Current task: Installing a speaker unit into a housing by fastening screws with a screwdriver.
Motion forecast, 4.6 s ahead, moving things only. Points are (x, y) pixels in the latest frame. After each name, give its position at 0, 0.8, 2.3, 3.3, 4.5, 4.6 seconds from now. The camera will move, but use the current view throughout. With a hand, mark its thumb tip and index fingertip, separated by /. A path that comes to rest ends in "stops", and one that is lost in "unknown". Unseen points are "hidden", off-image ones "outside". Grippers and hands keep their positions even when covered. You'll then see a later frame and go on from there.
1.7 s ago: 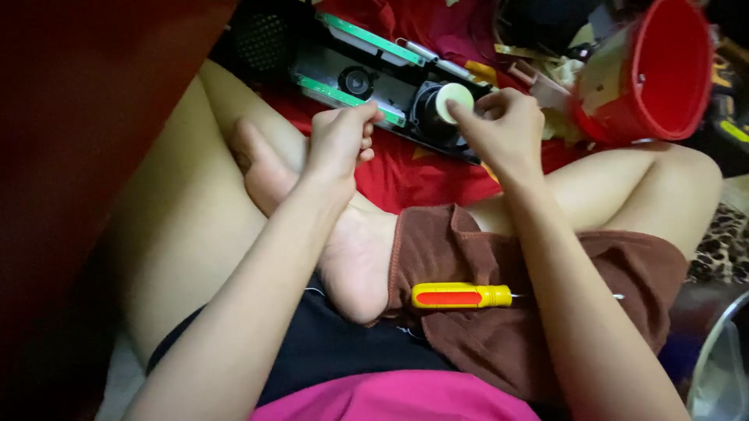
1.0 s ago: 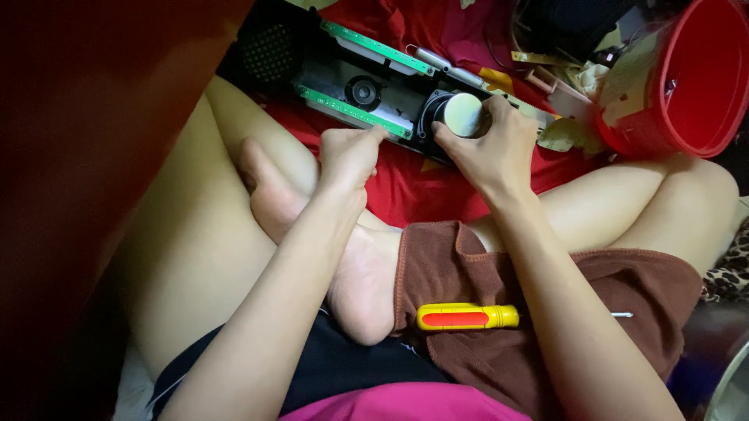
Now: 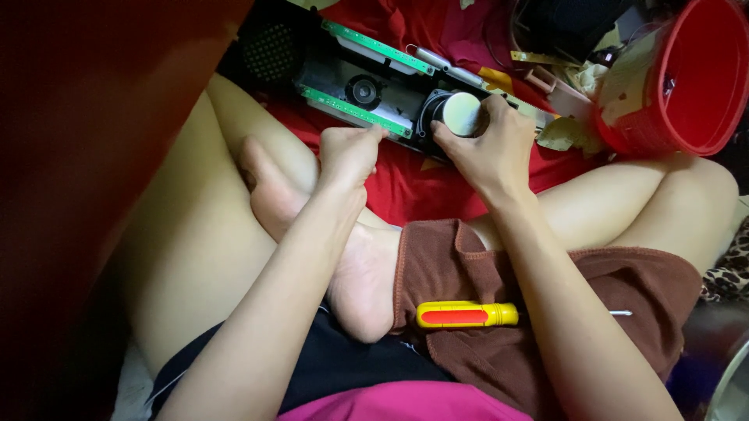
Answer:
right hand: (437, 126)/(477, 110) (435, 125)/(474, 112) (433, 124)/(474, 111) (436, 126)/(476, 113) (463, 132)/(510, 124) (482, 161)/(518, 149)

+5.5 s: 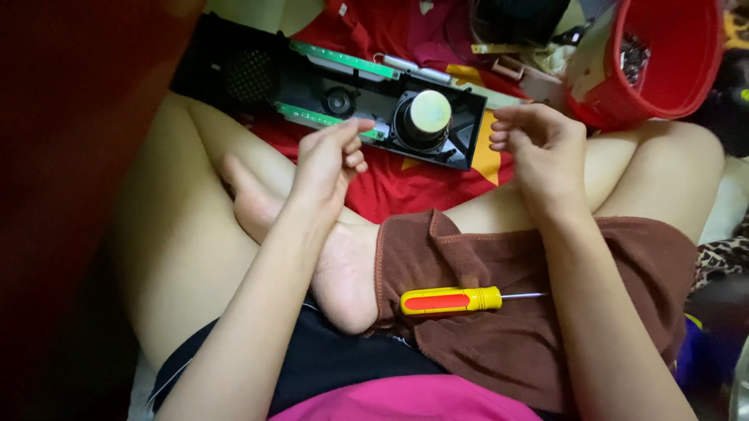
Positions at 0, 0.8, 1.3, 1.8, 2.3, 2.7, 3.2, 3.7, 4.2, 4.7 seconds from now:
yellow and red screwdriver: (485, 299) (485, 299) (485, 299) (459, 289) (517, 242) (529, 190) (498, 144) (496, 160) (547, 161) (547, 158)
left hand: (356, 118)/(370, 123) (458, 166)/(462, 170) (440, 156)/(461, 169) (370, 122)/(374, 136) (395, 127)/(401, 124) (390, 121)/(395, 123) (374, 114)/(386, 118) (374, 111)/(387, 121) (394, 66)/(383, 72) (392, 75)/(385, 74)
right hand: (517, 137)/(496, 117) (483, 179)/(463, 120) (448, 220)/(438, 123) (443, 334)/(446, 291) (473, 257)/(482, 229) (527, 144)/(525, 133) (522, 163)/(538, 131) (503, 173)/(529, 151) (591, 163)/(594, 171) (596, 158)/(600, 159)

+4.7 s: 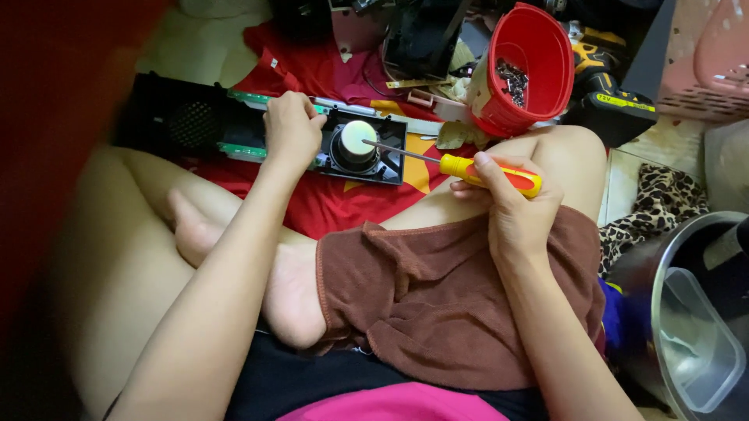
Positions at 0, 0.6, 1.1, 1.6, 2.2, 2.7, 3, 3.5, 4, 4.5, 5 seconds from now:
yellow and red screwdriver: (456, 166) (448, 169) (431, 190) (421, 192) (405, 201) (404, 189) (394, 176) (385, 159) (376, 156) (371, 158) (356, 156)
small metal screw: hidden hidden (337, 163) (340, 167) (343, 174) (354, 167) (345, 161) hidden hidden hidden hidden
left hand: (324, 118)/(317, 117) (322, 128)/(326, 136) (326, 150)/(335, 160) (327, 157)/(336, 168) (338, 167)/(342, 181) (351, 175)/(354, 172) (357, 171)/(349, 166) (358, 160)/(343, 167) (359, 158)/(354, 159) (358, 168)/(350, 172) (342, 182)/(339, 174)
right hand: (482, 155)/(488, 156) (469, 169)/(479, 164) (451, 188)/(463, 178) (429, 204)/(446, 183) (412, 216)/(422, 197) (413, 202)/(424, 186) (400, 186)/(410, 169) (391, 169)/(400, 153) (382, 166)/(393, 148) (376, 168)/(385, 149) (363, 163)/(371, 146)

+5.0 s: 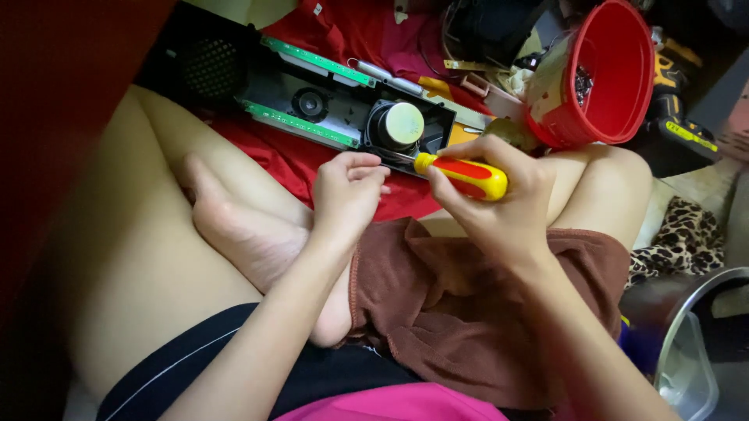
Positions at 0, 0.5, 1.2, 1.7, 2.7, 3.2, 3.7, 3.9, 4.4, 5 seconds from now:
yellow and red screwdriver: (429, 165) (413, 150) (417, 151) (409, 147) (406, 144) (399, 144) (402, 149) (407, 150) (400, 141) (415, 145)
left hand: (382, 175)/(378, 163) (352, 172)/(350, 121) (355, 180)/(351, 133) (351, 169)/(348, 132) (400, 154)/(399, 126) (399, 157)/(398, 122) (402, 157)/(404, 128) (390, 164)/(386, 112) (361, 159)/(358, 37) (366, 159)/(355, 57)
right hand: (430, 171)/(446, 154) (414, 153)/(424, 131) (417, 150)/(429, 129) (416, 163)/(429, 114) (402, 151)/(438, 100) (423, 166)/(423, 104) (425, 164)/(415, 136) (413, 146)/(441, 133) (408, 151)/(421, 127) (421, 144)/(450, 132)

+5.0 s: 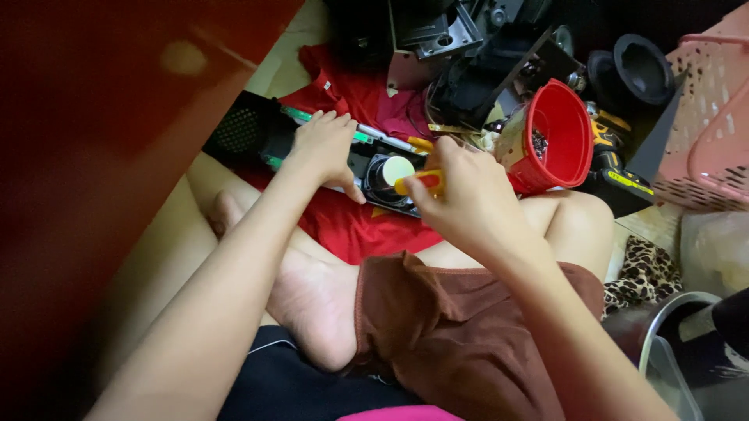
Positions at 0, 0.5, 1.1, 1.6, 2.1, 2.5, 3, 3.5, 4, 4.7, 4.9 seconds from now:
yellow and red screwdriver: (408, 185) (402, 183) (393, 195) (409, 186) (400, 189) (400, 202) (401, 185) (466, 172) (442, 282) (452, 300) (453, 301)
left hand: (364, 203)/(354, 121) (361, 205)/(352, 133) (360, 210)/(352, 133) (360, 208)/(350, 135) (359, 209)/(353, 129) (361, 207)/(354, 129) (358, 210)/(352, 134) (349, 203)/(350, 122) (375, 217)/(375, 185) (372, 200)/(365, 186) (369, 198)/(367, 188)
right hand: (413, 183)/(436, 174) (404, 163)/(439, 168) (403, 198)/(420, 187) (409, 191)/(440, 172) (398, 192)/(435, 185) (415, 218)/(427, 194) (395, 190)/(423, 184) (498, 166)/(499, 173) (477, 260)/(466, 261) (490, 281)/(475, 280) (491, 283)/(478, 282)

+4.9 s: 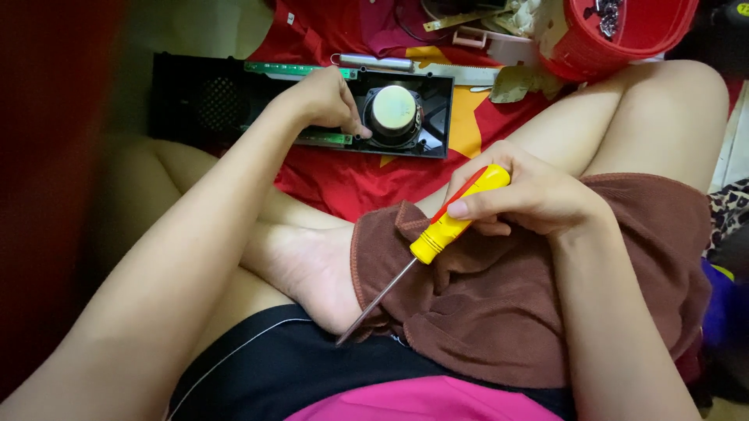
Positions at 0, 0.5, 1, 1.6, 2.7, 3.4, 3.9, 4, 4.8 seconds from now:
yellow and red screwdriver: (432, 241) (431, 241) (433, 239) (429, 241) (426, 243) (463, 211) stops
speaker unit with round silver magnet: (393, 113) (393, 113) (393, 113) (393, 113) (393, 113) (393, 113) (378, 98) stops
left hand: (362, 137)/(358, 125) (356, 136)/(353, 123) (311, 102)/(309, 100) (325, 120)/(320, 115) (323, 122)/(312, 108) (291, 125)/(291, 129) (310, 113)/(306, 112) (308, 115)/(309, 116) (301, 117)/(306, 117)
right hand: (459, 217)/(448, 217) (458, 215)/(449, 219) (460, 210)/(455, 217) (458, 213)/(449, 219) (450, 217)/(443, 222) (426, 124)/(437, 118) (349, 112)/(384, 86) stops

